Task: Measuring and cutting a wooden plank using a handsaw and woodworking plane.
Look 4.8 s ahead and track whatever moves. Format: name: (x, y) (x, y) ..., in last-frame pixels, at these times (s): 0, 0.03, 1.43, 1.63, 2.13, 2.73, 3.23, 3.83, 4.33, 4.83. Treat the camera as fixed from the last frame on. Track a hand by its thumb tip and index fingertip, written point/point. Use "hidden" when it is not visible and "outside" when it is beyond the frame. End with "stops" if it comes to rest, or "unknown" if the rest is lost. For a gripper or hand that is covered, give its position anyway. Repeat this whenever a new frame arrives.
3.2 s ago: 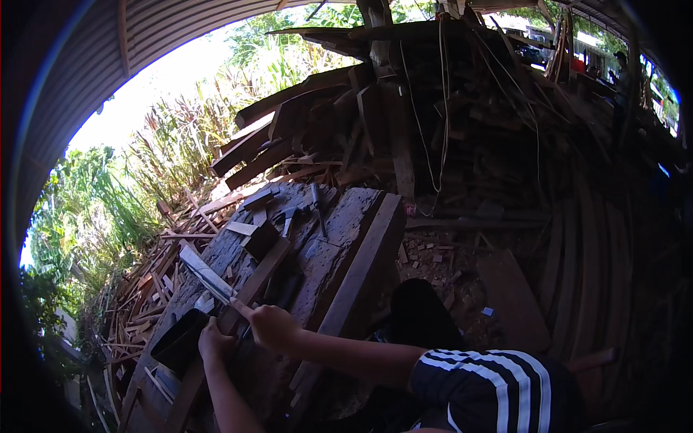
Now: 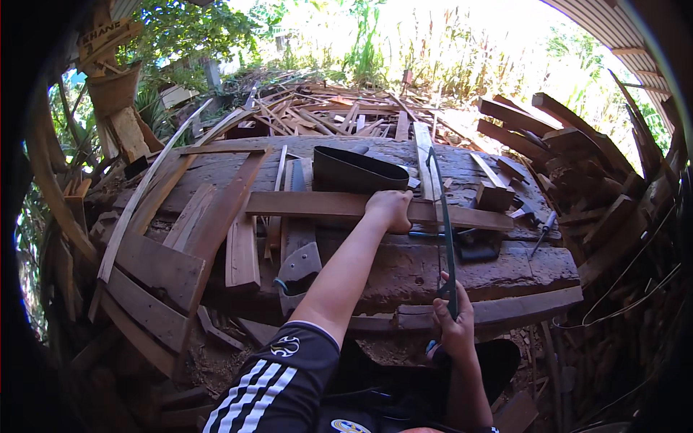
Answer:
green hacksaw: (447, 233) (446, 233) (445, 233) (445, 233) (444, 231) (440, 233) (440, 233) (437, 231) (438, 230) (442, 189)
right hand: (432, 302)/(442, 276) (433, 302)/(441, 277) (433, 304)/(442, 280) (433, 303)/(440, 281) (433, 306)/(440, 283) (428, 306)/(438, 279) (427, 306)/(440, 278) (426, 306)/(438, 279) (428, 303)/(438, 276) (455, 236)/(460, 220)

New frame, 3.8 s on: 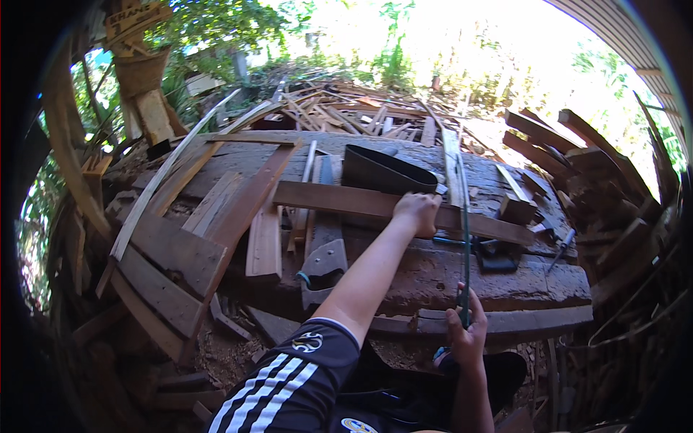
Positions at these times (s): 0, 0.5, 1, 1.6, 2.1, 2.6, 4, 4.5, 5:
green hacksaw: (466, 238) (466, 238) (472, 198) (490, 206) (498, 211) (498, 218) (480, 216) (474, 189) (487, 207)
left hand: (431, 228)/(432, 207) (431, 228)/(432, 205) (439, 230)/(437, 206) (446, 231)/(444, 207) (449, 231)/(446, 207) (442, 220)/(441, 213) (435, 233)/(436, 212) (438, 233)/(440, 212) (451, 235)/(447, 209)
right hand: (447, 311)/(461, 286) (450, 309)/(461, 283) (481, 246)/(487, 230) (497, 248)/(490, 258) (502, 265)/(497, 288) (490, 260)/(492, 275) (476, 276)/(470, 267) (471, 237)/(467, 230) (484, 267)/(482, 253)

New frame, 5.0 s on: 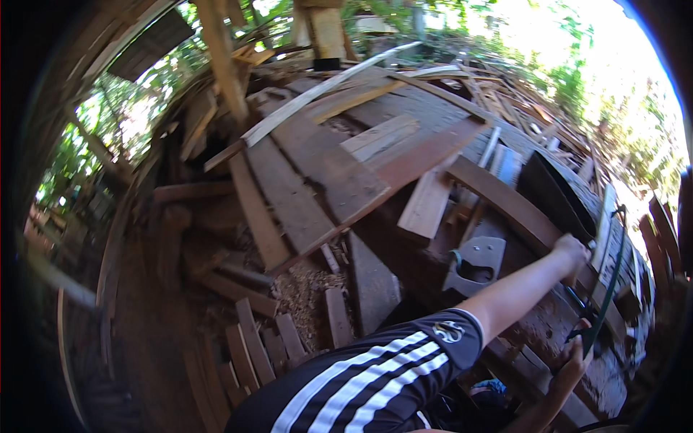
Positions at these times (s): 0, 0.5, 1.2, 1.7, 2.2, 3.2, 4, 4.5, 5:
green hacksaw: (613, 281) (615, 288) (615, 269) (607, 293) (608, 298) (588, 318) (599, 322) (602, 310) (609, 306)
left hand: (569, 285)/(577, 259) (568, 282)/(576, 258) (567, 280)/(575, 255) (564, 277)/(572, 254) (565, 284)/(573, 257) (552, 270)/(560, 249) (561, 267)/(571, 249) (564, 264)/(573, 248) (568, 291)/(573, 267)
right hand: (581, 335)/(585, 321) (588, 343)/(579, 352) (593, 316)/(595, 303) (581, 341)/(589, 325) (578, 352)/(582, 339) (569, 345)/(564, 339) (572, 360)/(567, 355) (568, 360)/(564, 353) (584, 354)/(577, 349)

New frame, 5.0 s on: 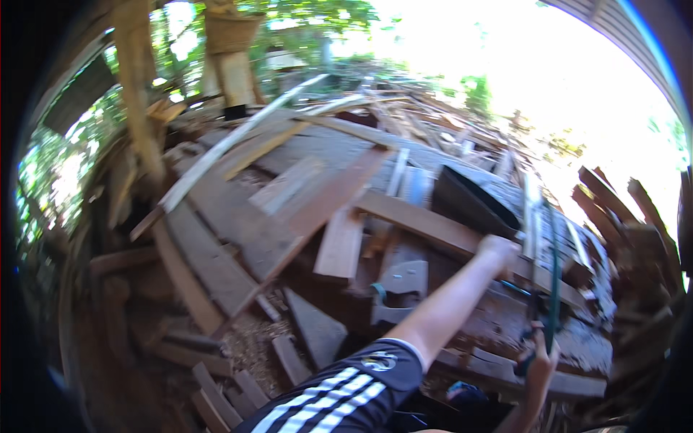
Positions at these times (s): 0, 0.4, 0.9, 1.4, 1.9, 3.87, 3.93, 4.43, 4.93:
green hacksaw: (554, 281) (552, 245) (555, 236) (555, 238) (552, 242) (549, 255) stops
left hand: (508, 281)/(507, 258) (505, 275)/(506, 249) (505, 275)/(506, 250) (508, 278)/(510, 252) (508, 277)/(511, 248) (492, 268)/(496, 247) stops
right hand: (544, 331)/(535, 328) (555, 280)/(544, 282) (562, 278)/(554, 277) (556, 282)/(549, 279) (558, 290)/(551, 286) (541, 289)/(531, 304) (538, 288)/(529, 302) (541, 285)/(531, 299) (541, 282)/(530, 293)

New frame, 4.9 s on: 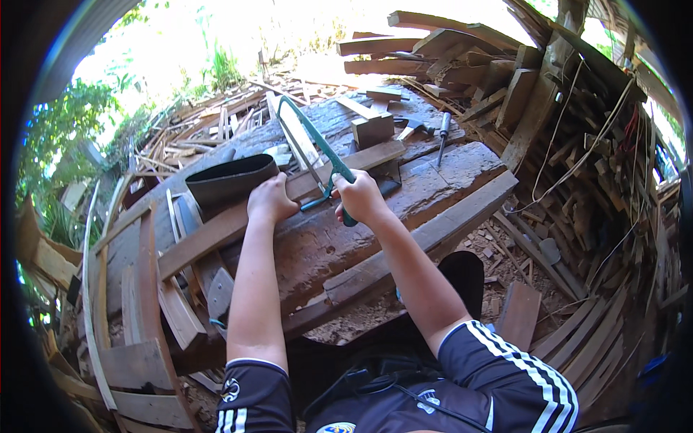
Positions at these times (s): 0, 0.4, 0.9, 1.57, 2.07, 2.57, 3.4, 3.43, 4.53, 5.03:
green hacksaw: (319, 144) (347, 186) (316, 158) (310, 142) (361, 205) (338, 171) (318, 168) (314, 160) (334, 187) (330, 173)
left hand: (293, 202)/(284, 184) (291, 201)/(283, 184) (293, 204)/(282, 186) (289, 205)/(279, 187) (280, 197)/(273, 182) (282, 204)/(273, 184) (287, 199)/(279, 182) stops
right hand: (337, 175)/(338, 192) (380, 234)/(383, 237) (337, 210)/(351, 223) (312, 182)/(323, 194) (382, 275)/(385, 273) (353, 224)/(372, 186) (348, 244)/(351, 206) (342, 231)/(344, 194) (367, 266)/(369, 225) (363, 239)/(367, 200)

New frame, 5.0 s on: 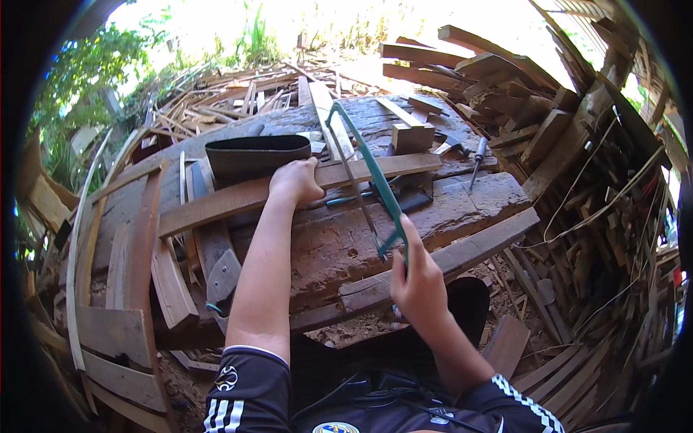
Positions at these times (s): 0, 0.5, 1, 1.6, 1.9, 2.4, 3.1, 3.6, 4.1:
green hacksaw: (372, 173) (372, 181) (362, 178) (377, 188) (365, 154) (356, 149) (380, 193) (375, 186) (372, 183)
right hand: (391, 249)/(406, 210) (390, 249)/(402, 211) (388, 249)/(392, 212) (399, 248)/(408, 213) (385, 207)/(391, 171) (379, 208)/(384, 172) (403, 263)/(408, 221) (394, 253)/(396, 211) (388, 242)/(392, 206)

